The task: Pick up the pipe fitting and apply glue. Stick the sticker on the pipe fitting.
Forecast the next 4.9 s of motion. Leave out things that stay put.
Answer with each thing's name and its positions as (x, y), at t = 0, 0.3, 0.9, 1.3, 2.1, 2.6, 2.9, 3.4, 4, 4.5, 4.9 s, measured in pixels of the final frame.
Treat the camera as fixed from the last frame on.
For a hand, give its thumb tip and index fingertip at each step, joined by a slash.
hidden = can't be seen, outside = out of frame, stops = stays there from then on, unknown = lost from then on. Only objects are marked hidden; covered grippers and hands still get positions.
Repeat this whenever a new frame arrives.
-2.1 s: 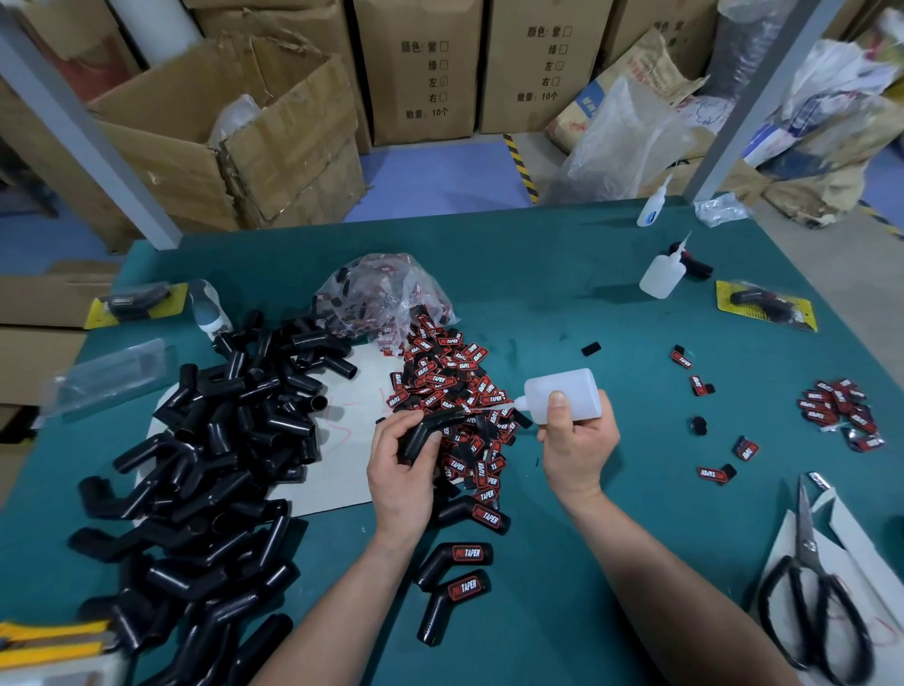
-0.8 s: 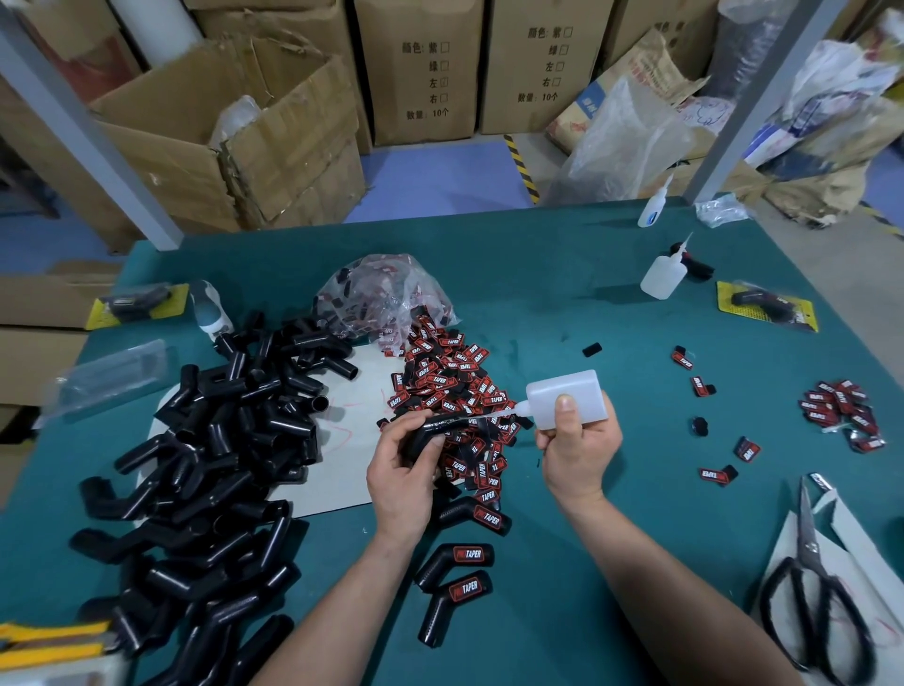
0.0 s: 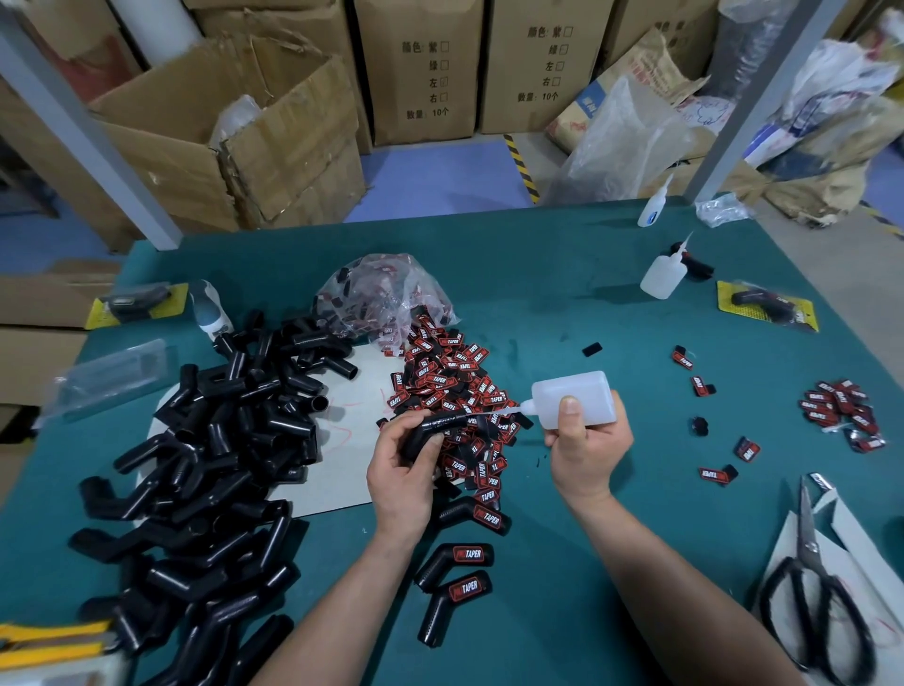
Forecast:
white glue bottle with needle tip: (572, 400) (570, 400) (558, 405) (556, 405) (561, 404) (557, 401) (520, 396) (523, 378) stops
black angled pipe fitting: (429, 427) (429, 427) (436, 431) (438, 431) (433, 428) (434, 428) (413, 418) (419, 424) (410, 418) (419, 422) (424, 423)
left hand: (436, 437)/(426, 418) (437, 434)/(425, 414) (443, 436)/(433, 418) (444, 436)/(434, 418) (439, 437)/(428, 415) (443, 435)/(429, 415) (421, 427)/(408, 411) (431, 431)/(414, 413) (420, 425)/(402, 413) (429, 429)/(422, 408) (438, 430)/(425, 409)
right hand: (571, 387)/(569, 399) (564, 389)/(568, 402) (551, 396)/(558, 408) (550, 396)/(557, 409) (555, 397)/(561, 409) (553, 394)/(552, 397) (507, 407)/(518, 387) (517, 387)/(526, 378) (492, 407)/(494, 393) (455, 429)/(454, 429) (456, 437)/(456, 438)

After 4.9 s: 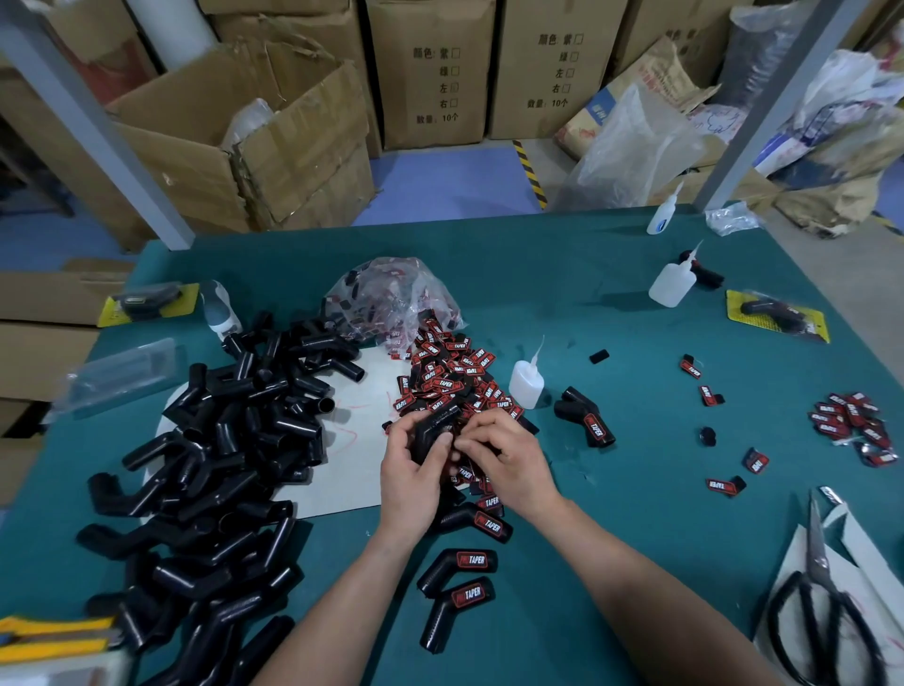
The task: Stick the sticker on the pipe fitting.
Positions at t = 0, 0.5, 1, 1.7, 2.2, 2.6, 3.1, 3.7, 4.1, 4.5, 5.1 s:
black angled pipe fitting: (429, 427) (428, 426) (432, 428) (436, 428) (435, 430) (439, 429) (438, 430) (423, 425) (409, 421) (426, 430) (430, 434)
left hand: (444, 434)/(432, 413) (438, 433)/(429, 411) (442, 431)/(433, 410) (440, 434)/(429, 403) (442, 436)/(432, 413) (444, 437)/(430, 410) (443, 438)/(432, 410) (427, 429)/(407, 409) (414, 429)/(394, 410) (439, 434)/(426, 410) (441, 441)/(423, 413)
right hand: (462, 441)/(461, 442) (466, 440)/(466, 423) (467, 440)/(465, 435) (484, 423)/(481, 412) (486, 419)/(485, 405) (496, 408)/(492, 399) (489, 419)/(484, 409) (483, 420)/(471, 417) (488, 412)/(479, 417) (477, 420)/(470, 427) (499, 409)/(489, 405)

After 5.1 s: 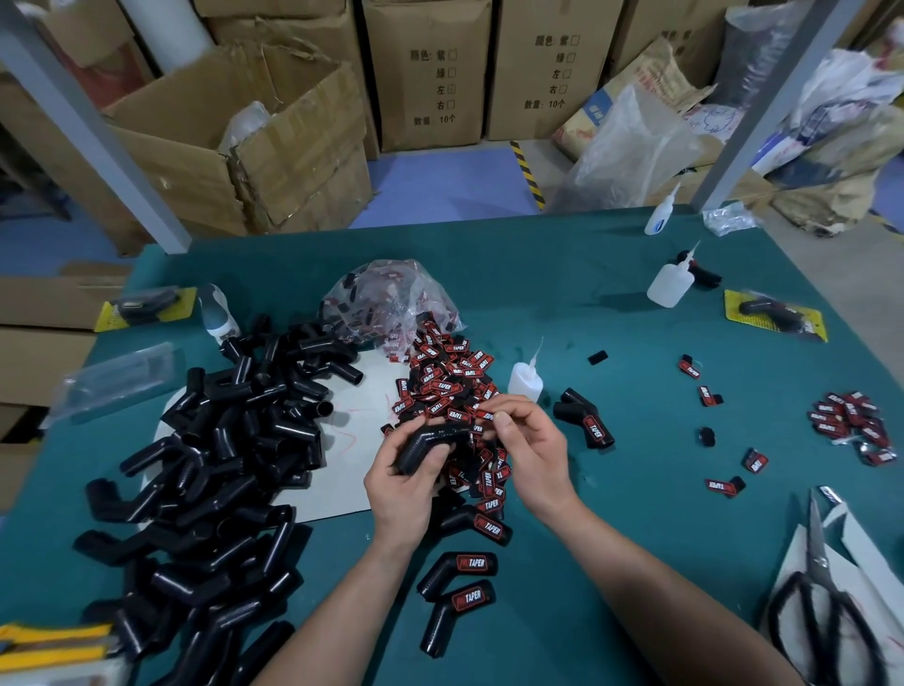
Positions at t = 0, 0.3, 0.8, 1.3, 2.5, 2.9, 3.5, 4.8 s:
black angled pipe fitting: (429, 437) (436, 439) (437, 440) (437, 440) (433, 435) (435, 436) (445, 440) (452, 446)
red and black logo sticker: (482, 416) (460, 433) (456, 437) (455, 437) (453, 431) (454, 433) (466, 439) (474, 443)
left hand: (441, 444)/(423, 416) (449, 447)/(435, 417) (451, 445)/(438, 415) (448, 443)/(438, 416) (442, 437)/(433, 418) (443, 440)/(435, 418) (453, 448)/(445, 424) (456, 458)/(454, 425)
right hand: (499, 411)/(488, 408) (475, 429)/(472, 427) (471, 433)/(467, 430) (470, 435)/(467, 431) (462, 441)/(466, 435) (466, 441)/(466, 436) (463, 439)/(468, 461) (462, 444)/(456, 438)

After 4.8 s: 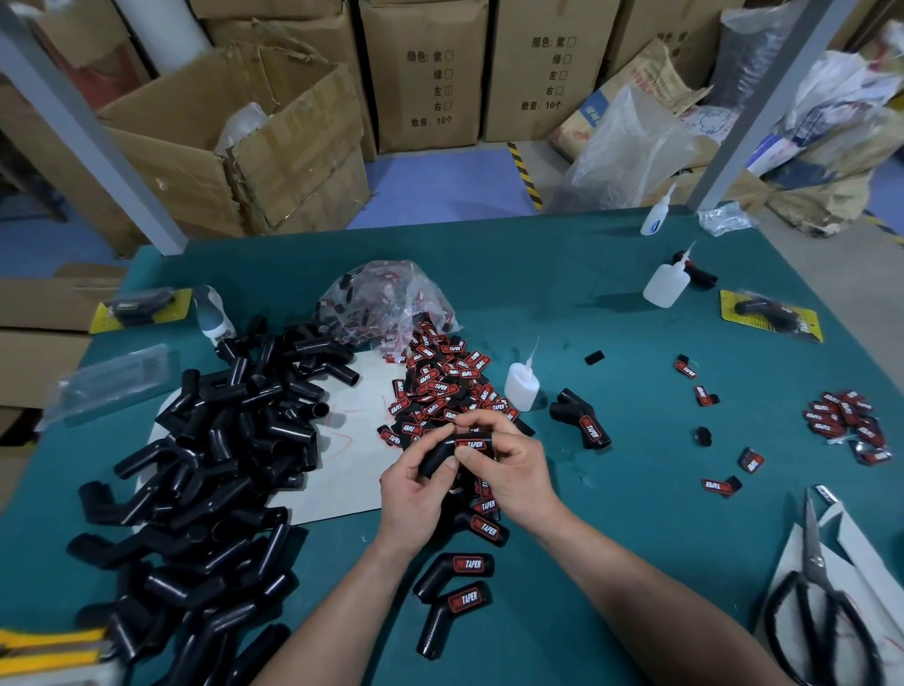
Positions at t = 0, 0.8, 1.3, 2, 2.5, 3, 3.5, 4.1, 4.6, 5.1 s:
right hand: (458, 445)/(452, 439) (464, 439)/(456, 445) (461, 444)/(453, 437) (465, 441)/(459, 442) (461, 440)/(456, 445) (458, 446)/(452, 439) (462, 440)/(462, 450) (464, 438)/(454, 436) (458, 441)/(469, 457) (459, 442)/(465, 458)

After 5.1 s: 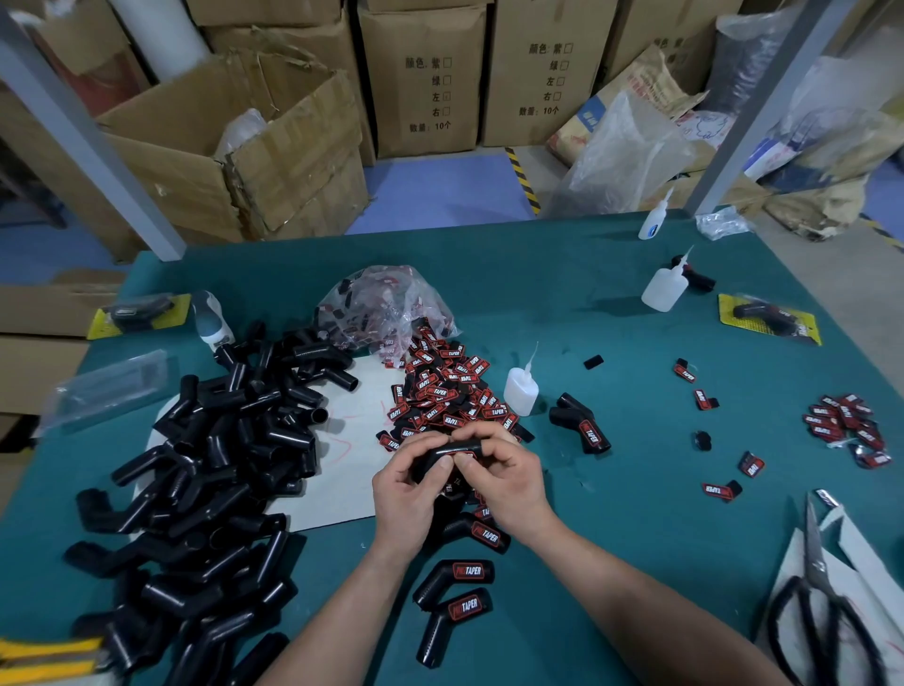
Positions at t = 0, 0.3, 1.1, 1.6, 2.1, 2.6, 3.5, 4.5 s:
black angled pipe fitting: (441, 453) (441, 453) (443, 452) (450, 459) (449, 459) (446, 457) (445, 458) (460, 453)
left hand: (448, 455)/(448, 435) (447, 457)/(448, 444) (449, 453)/(450, 438) (458, 460)/(458, 445) (454, 459)/(454, 444) (452, 455)/(451, 444) (451, 454)/(451, 442) (453, 460)/(465, 441)

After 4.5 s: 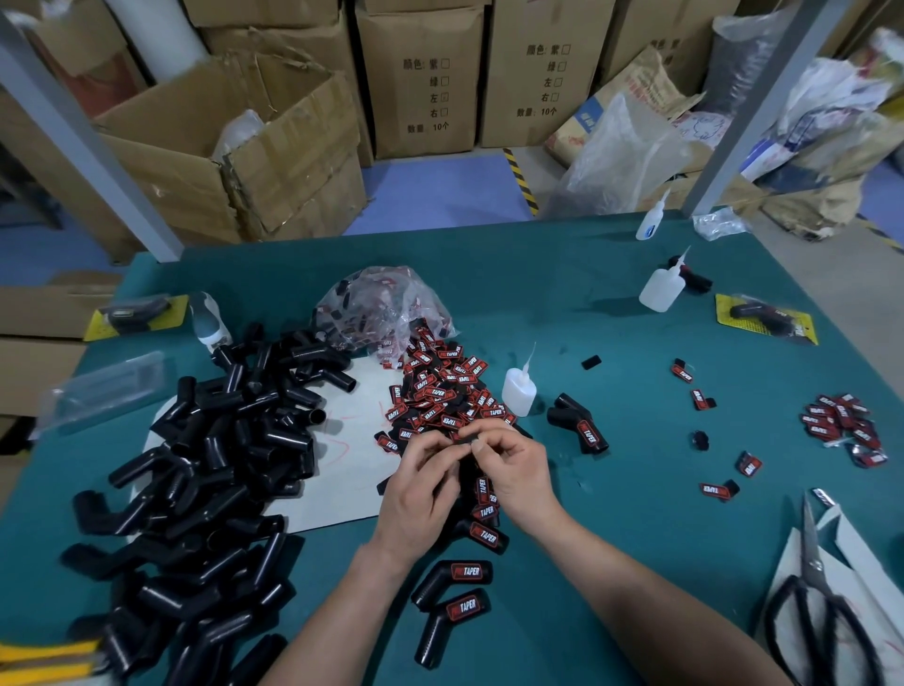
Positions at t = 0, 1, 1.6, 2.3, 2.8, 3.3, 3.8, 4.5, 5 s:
left hand: (451, 461)/(463, 442) (459, 465)/(460, 447) (453, 460)/(452, 446) (441, 457)/(454, 443) (444, 461)/(461, 443) (445, 465)/(464, 444) (439, 467)/(464, 445) (449, 458)/(450, 442) (455, 466)/(442, 438)
right hand: (470, 440)/(463, 451) (468, 448)/(469, 466) (466, 446)/(468, 469) (465, 449)/(459, 457) (466, 447)/(459, 451) (456, 456)/(455, 464) (454, 458)/(449, 461) (468, 441)/(465, 454) (462, 451)/(463, 464)

